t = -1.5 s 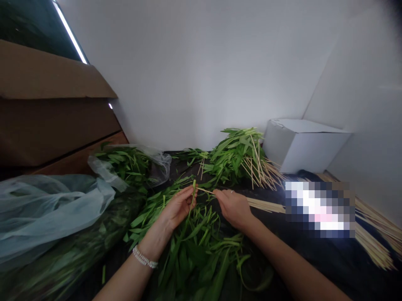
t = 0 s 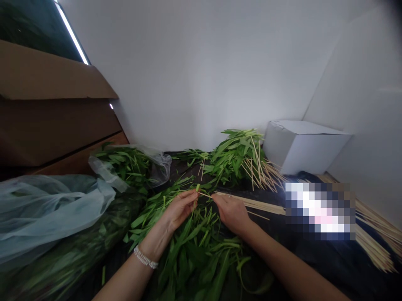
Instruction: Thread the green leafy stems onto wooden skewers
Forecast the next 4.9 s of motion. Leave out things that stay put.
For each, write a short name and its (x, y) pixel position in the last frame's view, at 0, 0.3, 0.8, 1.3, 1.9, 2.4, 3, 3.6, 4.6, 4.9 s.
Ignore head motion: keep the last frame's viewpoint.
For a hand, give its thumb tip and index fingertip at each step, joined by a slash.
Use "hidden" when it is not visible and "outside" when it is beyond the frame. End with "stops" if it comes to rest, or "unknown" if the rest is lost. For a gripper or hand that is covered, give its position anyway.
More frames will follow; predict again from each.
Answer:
wooden skewer: (229, 204) (226, 206) (236, 195) (238, 188) (237, 188) (230, 201) (230, 201) (230, 201) (241, 187) (243, 185)
green leafy stem: (193, 219) (200, 223) (209, 216) (219, 216) (218, 216) (210, 224) (212, 224) (213, 225) (221, 212) (227, 209)
green leafy stem: hidden hidden hidden hidden (202, 204) (202, 212) (200, 213) (200, 214) (220, 198) (225, 197)
left hand: (199, 195)/(197, 191) (206, 201)/(205, 197) (211, 206)/(210, 206) unknown
right hand: (220, 203)/(212, 197) (217, 204)/(209, 198) (228, 190)/(222, 186) (232, 185)/(228, 182) (232, 187)/(227, 183) (220, 200)/(212, 194) (220, 199)/(213, 194) (220, 201)/(212, 195) (235, 184)/(230, 180) (238, 182)/(234, 179)

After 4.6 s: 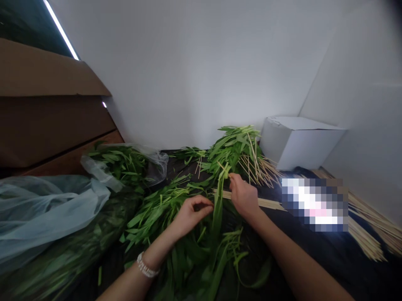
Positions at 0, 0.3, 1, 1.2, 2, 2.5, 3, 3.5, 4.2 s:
wooden skewer: (237, 184) (239, 182) (239, 184) (229, 193) (228, 198) (228, 198) (228, 200) stops
green leafy stem: (218, 209) (223, 206) (223, 206) (214, 214) (211, 221) (211, 221) (211, 222) stops
green leafy stem: (217, 196) (222, 194) (221, 195) (209, 207) (205, 213) (205, 212) (205, 213) stops
green leafy stem: hidden hidden (193, 214) (186, 213) (184, 215) (184, 215) (185, 216) (187, 216) (188, 218)
left hand: (215, 209)/(214, 207) (226, 238)/(227, 235) (200, 192)/(201, 188) (194, 188)/(195, 184) (196, 189)/(195, 185) (196, 189)/(195, 185) (196, 190)/(195, 186) stops
right hand: (231, 181)/(226, 177) (234, 179)/(230, 176) (234, 181)/(230, 178) (221, 191)/(215, 188) (218, 197)/(211, 192) (218, 197)/(211, 192) (218, 199)/(211, 194) (217, 200)/(210, 196) (215, 199)/(211, 199)

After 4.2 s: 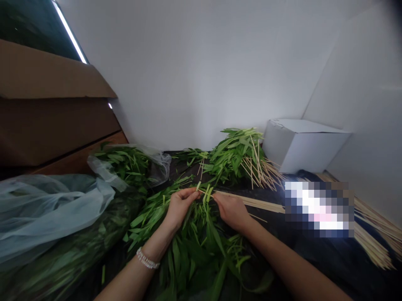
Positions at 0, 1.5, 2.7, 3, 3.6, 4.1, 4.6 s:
wooden skewer: (229, 203) (244, 183) (262, 177) (237, 193) (231, 199) (231, 200) (231, 203)
green leafy stem: (213, 226) (229, 205) (239, 191) (219, 210) (213, 221) stops
green leafy stem: (207, 217) (225, 194) (239, 183) (215, 205) (208, 214) stops
green leafy stem: (191, 219) (221, 193) (236, 184) (212, 205) (205, 213) stops
green leafy stem: hidden hidden (201, 207) (199, 208) (195, 213) (195, 214) (196, 216)
left hand: (201, 193)/(200, 189) (225, 224)/(224, 225) (195, 189)/(194, 186) (196, 189)/(195, 186) (196, 189)/(197, 187) (198, 190)/(197, 188) (201, 193)/(200, 191)
right hand: (217, 200)/(213, 200) (238, 180)/(234, 177) (260, 172)/(254, 170) (229, 187)/(223, 185) (220, 198)/(214, 195) (219, 198)/(213, 196) (218, 201)/(213, 199)

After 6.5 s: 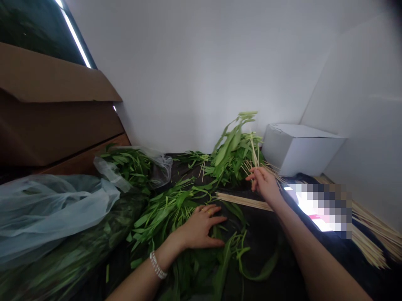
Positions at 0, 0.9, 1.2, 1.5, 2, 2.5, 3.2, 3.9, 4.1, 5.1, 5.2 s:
wooden skewer: (254, 153) (269, 146) (205, 155) (202, 155) (205, 166) stops
green leafy stem: (233, 140) (295, 134) (189, 153) (192, 150) (196, 158) hidden hidden hidden hidden hidden hidden
green leafy stem: (227, 140) (280, 131) (186, 153) (189, 150) (194, 158) hidden hidden hidden hidden hidden hidden
green leafy stem: (222, 147) (272, 127) (181, 157) (187, 153) (191, 160) hidden hidden hidden hidden hidden hidden
green leafy stem: (224, 135) (301, 119) (186, 146) (190, 145) (193, 156) hidden hidden hidden hidden hidden hidden
wooden skewer: hidden hidden hidden hidden hidden hidden (249, 199) (249, 192) (250, 191) (235, 193) (233, 195)
green leafy stem: hidden hidden hidden hidden hidden hidden hidden hidden (240, 258) (205, 216) (205, 216)
left hand: (223, 250)/(229, 220) (224, 251)/(228, 220) (224, 251)/(228, 220) (224, 248)/(228, 220) (225, 245)/(228, 219) (215, 207)/(220, 207) (232, 248)/(233, 239) (242, 268)/(253, 266) (243, 274)/(246, 274) (203, 193)/(204, 189) (202, 193)/(203, 189)
right hand: (253, 170)/(249, 173) (262, 169)/(256, 172) (210, 174)/(209, 180) (203, 167)/(202, 172) (214, 171)/(211, 174) (231, 201)/(230, 202) (233, 192)/(232, 193) (238, 185)/(232, 181) (239, 183)/(234, 178) (228, 192)/(221, 185) (227, 194)/(218, 187)

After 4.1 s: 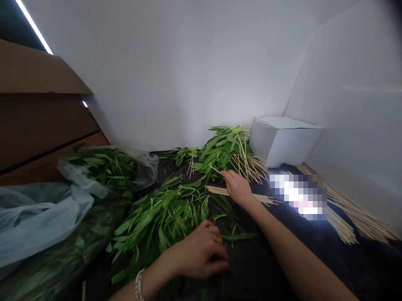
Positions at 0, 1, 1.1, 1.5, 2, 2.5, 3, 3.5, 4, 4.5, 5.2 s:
wooden skewer: (237, 185) (222, 189) (220, 191) (218, 195) (219, 196) (219, 196) (222, 200) (225, 190) (227, 191) (227, 191) (220, 196)
green leafy stem: (229, 255) (192, 215) (191, 216) (189, 215) (189, 216) (189, 216) (191, 218) (224, 211) (209, 216) (207, 216) (199, 221)
left hand: (232, 271)/(234, 270) (189, 193)/(190, 188) (188, 192)/(189, 188) (185, 190)/(186, 187) (186, 191)/(186, 187) (187, 191)/(187, 190) (192, 195)/(191, 194) (184, 188)/(185, 191) (190, 210)/(183, 216) (191, 199)/(188, 200) (185, 191)/(186, 187)
right hand: (227, 178)/(221, 173) (216, 188)/(208, 182) (214, 190)/(205, 185) (212, 194)/(202, 189) (211, 195)/(202, 190) (210, 197)/(201, 191) (208, 199)/(200, 193) (217, 186)/(211, 183) (216, 187)/(211, 184) (215, 187)/(211, 184) (211, 195)/(202, 190)

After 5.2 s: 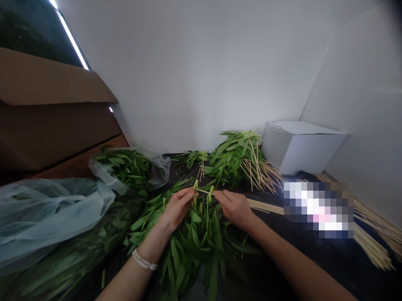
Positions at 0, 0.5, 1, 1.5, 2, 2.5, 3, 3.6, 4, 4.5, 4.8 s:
wooden skewer: (231, 201) (231, 201) (231, 202) (231, 202) (251, 183) (248, 184) (240, 189) (233, 195) (229, 198) stops
green leafy stem: (209, 223) (209, 223) (209, 224) (211, 224) (244, 201) (249, 204) (240, 213) (230, 220) (219, 228) stops
green leafy stem: (194, 217) (195, 218) (194, 220) (202, 223) (217, 200) (216, 209) (205, 220) (204, 231) (201, 228) stops
green leafy stem: hidden hidden hidden hidden hidden (194, 231) (184, 215) (187, 219) stops
left hand: (196, 192)/(197, 189) (197, 193)/(197, 189) (199, 194)/(199, 192) (206, 201)/(207, 199) (201, 196)/(200, 202) (204, 216)/(201, 217) (192, 188)/(190, 191) (195, 192)/(195, 185) stops
right hand: (221, 199)/(212, 193) (221, 199)/(212, 193) (221, 201)/(211, 194) (215, 204)/(210, 197) (245, 177)/(240, 177) (242, 178)/(238, 178) (233, 186)/(229, 183) (225, 193)/(219, 189) (222, 198)/(215, 193) stops

